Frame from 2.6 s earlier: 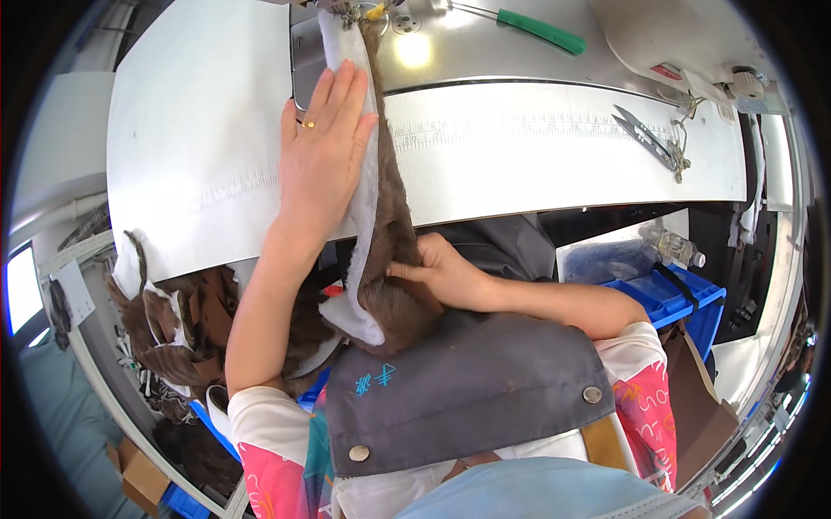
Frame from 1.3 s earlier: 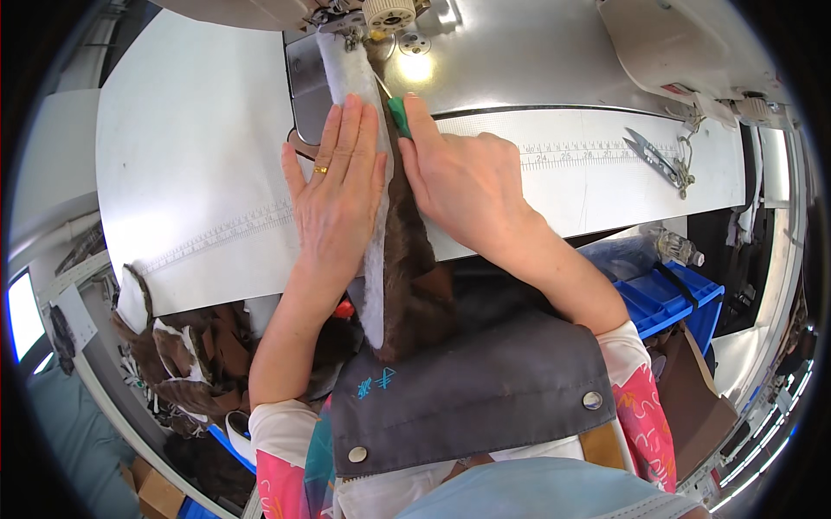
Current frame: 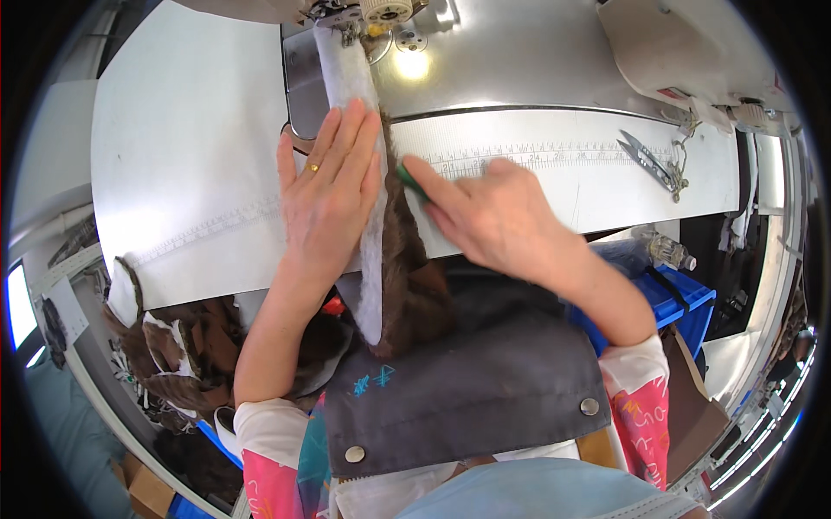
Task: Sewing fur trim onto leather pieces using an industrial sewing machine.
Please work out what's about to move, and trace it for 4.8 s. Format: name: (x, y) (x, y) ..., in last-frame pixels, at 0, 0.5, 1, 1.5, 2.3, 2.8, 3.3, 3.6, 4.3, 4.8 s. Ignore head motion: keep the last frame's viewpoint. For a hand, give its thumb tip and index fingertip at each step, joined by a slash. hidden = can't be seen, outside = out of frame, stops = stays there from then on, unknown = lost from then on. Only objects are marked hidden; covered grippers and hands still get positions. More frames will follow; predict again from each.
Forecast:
green-handled awl: (409, 178) (399, 141) (409, 131) (420, 198) (427, 212) (413, 157) (455, 168) (443, 209) (383, 288) (397, 256)
brown fur strip with white backing: (387, 214) (379, 192) (376, 189) (385, 187) (389, 178) (375, 166) (359, 170) (359, 174) (366, 185) (369, 192)
left hand: (365, 157)/(368, 113) (362, 115)/(365, 77) (362, 108)/(360, 62) (371, 169)/(373, 121) (371, 170)/(379, 127) (359, 115)/(369, 78) (350, 107)/(358, 73) (352, 120)/(359, 79) (350, 160)/(357, 104) (351, 174)/(353, 115)
right hand: (440, 206)/(412, 162) (425, 168)/(401, 119) (417, 169)/(420, 122) (454, 229)/(427, 179) (454, 233)/(427, 187) (427, 174)/(403, 128) (483, 190)/(456, 152) (475, 223)/(448, 196) (415, 281)/(390, 247) (399, 286)/(375, 229)

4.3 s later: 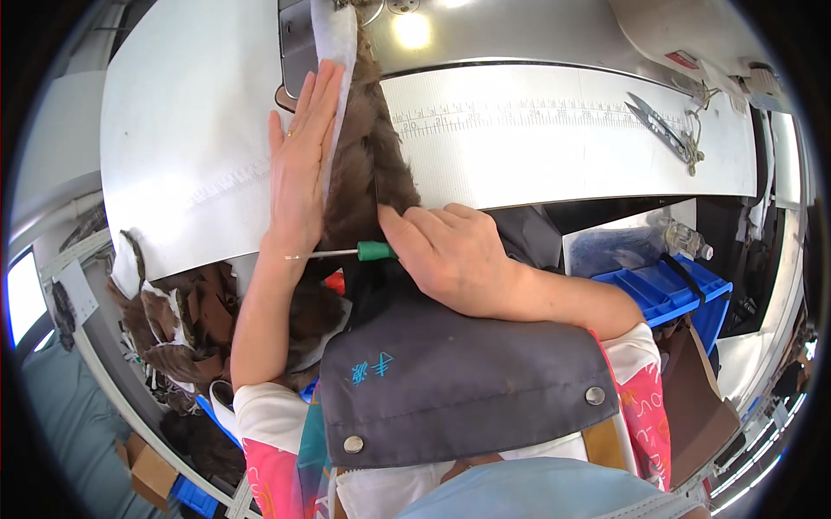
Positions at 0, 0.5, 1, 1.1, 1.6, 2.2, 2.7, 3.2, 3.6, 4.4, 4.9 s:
green-handled awl: (373, 250) (388, 217) (396, 251) (421, 285) (432, 118) (447, 195) (424, 193) (420, 164) (410, 128) (472, 148) (431, 198)
brown fur strip with white backing: (356, 143) (359, 149) (372, 143) (372, 137) (376, 136) (378, 139) (375, 136) (375, 111) (363, 107) (375, 124) (379, 113)
left hand: (341, 119)/(347, 64) (340, 131)/(343, 74) (366, 132)/(360, 83) (365, 133)/(360, 86) (367, 146)/(365, 96) (363, 146)/(363, 97) (366, 150)/(366, 98) (365, 117)/(368, 70) (355, 74)/(362, 35) (371, 141)/(366, 91) (375, 137)/(376, 92)
right hand: (409, 247)/(379, 206) (389, 248)/(366, 189) (399, 259)/(378, 212) (427, 300)/(392, 259) (445, 158)/(438, 95) (475, 219)/(445, 158) (439, 203)/(406, 146) (438, 179)/(405, 124) (424, 142)/(397, 89) (485, 183)/(470, 120) (452, 212)/(417, 163)

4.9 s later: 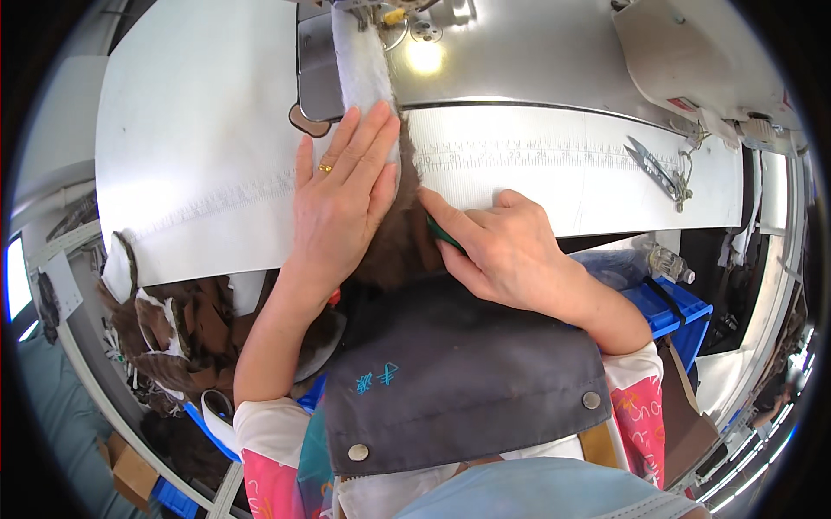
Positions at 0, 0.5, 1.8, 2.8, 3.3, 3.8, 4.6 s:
green-handled awl: (438, 230) (431, 173) (466, 204) (446, 226) (414, 163) (451, 130) (429, 70)
brown fur strip with white backing: (393, 143) (384, 118) (359, 132) (377, 129) (379, 120) (386, 127) (379, 110)
left hand: (388, 165)/(392, 121) (379, 109)/(387, 67) (361, 206)/(341, 158) (380, 138)/(363, 79) (377, 144)/(374, 86) (380, 144)/(385, 94) (387, 154)/(386, 116)
right hand: (456, 243)/(427, 195) (442, 183)/(418, 138) (488, 234)/(477, 189) (455, 250)/(438, 199) (414, 173)/(395, 120) (468, 162)/(452, 111) (446, 87)/(423, 51)

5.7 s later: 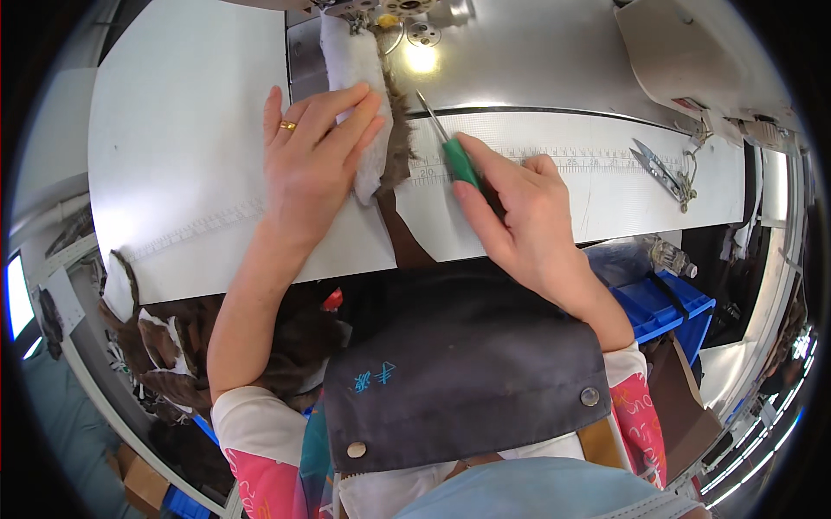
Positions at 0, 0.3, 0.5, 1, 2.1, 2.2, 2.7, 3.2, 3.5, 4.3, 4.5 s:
green-handled awl: (454, 156) (414, 174) (431, 203) (414, 199) (396, 214) (440, 220) (419, 169) (426, 149) (450, 131) (489, 92) (539, 79)
brown fur strip with white backing: (370, 110) (369, 109) (365, 109) (366, 108) (362, 77) (360, 80) (359, 77) (355, 58) (352, 46) (337, 42) (329, 34)
left hand: (373, 126)/(374, 97) (371, 135)/(370, 105) (371, 143)/(368, 111) (367, 144)/(367, 112) (370, 119)/(371, 106) (366, 124)/(371, 108) (368, 125)/(376, 112) (359, 106)/(370, 89) (354, 86)/(369, 66) (336, 48)/(337, 42) (336, 59)/(341, 51)
right hand: (464, 190)/(464, 144) (418, 181)/(409, 135) (447, 224)/(430, 180) (426, 213)/(408, 169) (422, 228)/(399, 184) (445, 242)/(423, 197) (433, 196)/(424, 148) (443, 173)/(427, 125) (460, 155)/(447, 106) (503, 110)/(490, 74) (549, 103)/(545, 68)

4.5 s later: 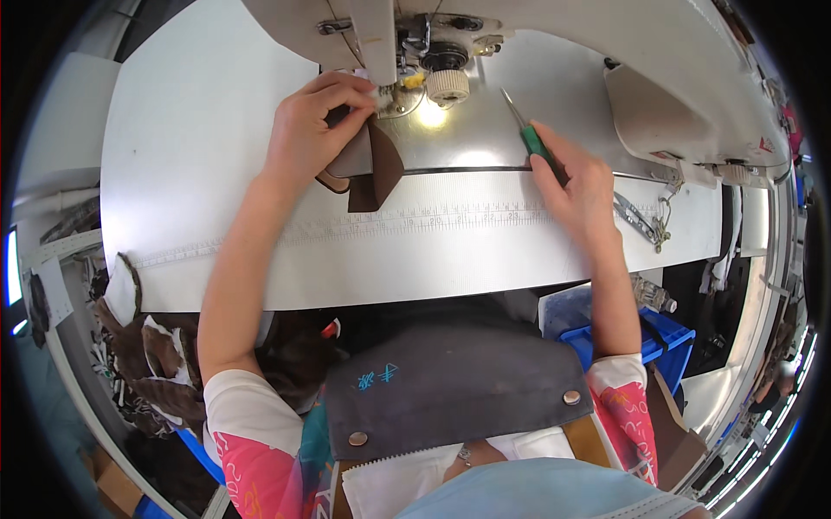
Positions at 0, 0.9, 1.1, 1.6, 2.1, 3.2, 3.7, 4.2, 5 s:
green-handled awl: (532, 140) (535, 141) (541, 131) (537, 123) (539, 143) stops
brown fur strip with white backing: (357, 84) (177, 393) (159, 462) (194, 462) stops
brown fur strip with white backing: hidden hidden (171, 374) (184, 365) (146, 375) (463, 243) (416, 268) (403, 255) (427, 287)
left hand: (360, 108)/(365, 101) (128, 387)/(128, 369) (196, 479)/(190, 472) (167, 389)/(155, 375) (121, 401)/(118, 394) (448, 284)/(457, 228) (418, 296)/(431, 249) (393, 284)/(408, 280) (397, 294)/(426, 291)
right hand: (539, 160)/(538, 128) (552, 136)/(547, 110) (557, 128)/(551, 103) (556, 115)/(554, 91) (557, 117)/(567, 83) (528, 302)/(540, 231) (460, 293)/(451, 261) (400, 333)/(382, 309) (440, 313)/(455, 304)

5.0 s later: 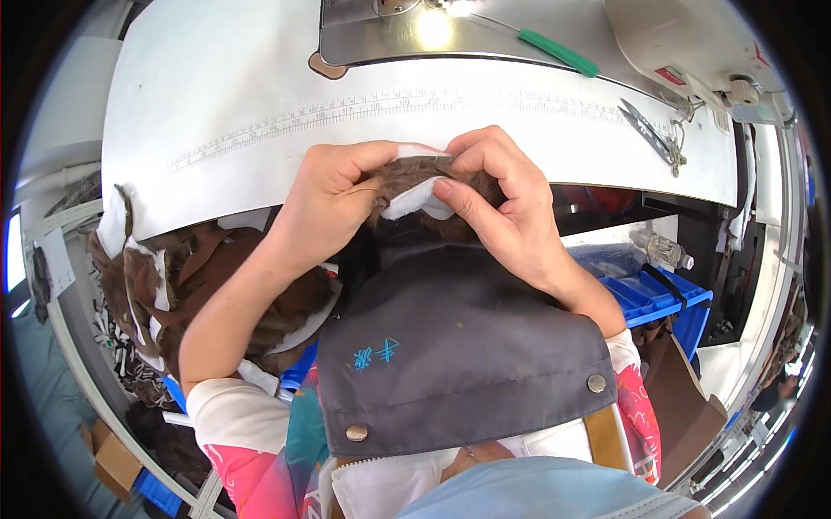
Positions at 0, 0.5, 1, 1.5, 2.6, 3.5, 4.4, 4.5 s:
brown fur strip with white backing: (428, 197) (427, 207) (434, 214) (437, 221) (393, 163) (393, 142) (390, 131) (388, 131)
left hand: (391, 178)/(424, 175) (400, 192)/(415, 171) (400, 196)/(392, 177) (404, 209)/(396, 190) (356, 70)/(368, 32) (342, 41)/(369, 17) (359, 8)/outside (358, 12)/outside
right hand: (439, 193)/(456, 182) (436, 192)/(452, 187) (438, 201)/(456, 197) (438, 205)/(453, 201) (402, 132)/(373, 113) (410, 56)/(400, 41) (410, 29)/(410, 24) (411, 31)/(411, 26)

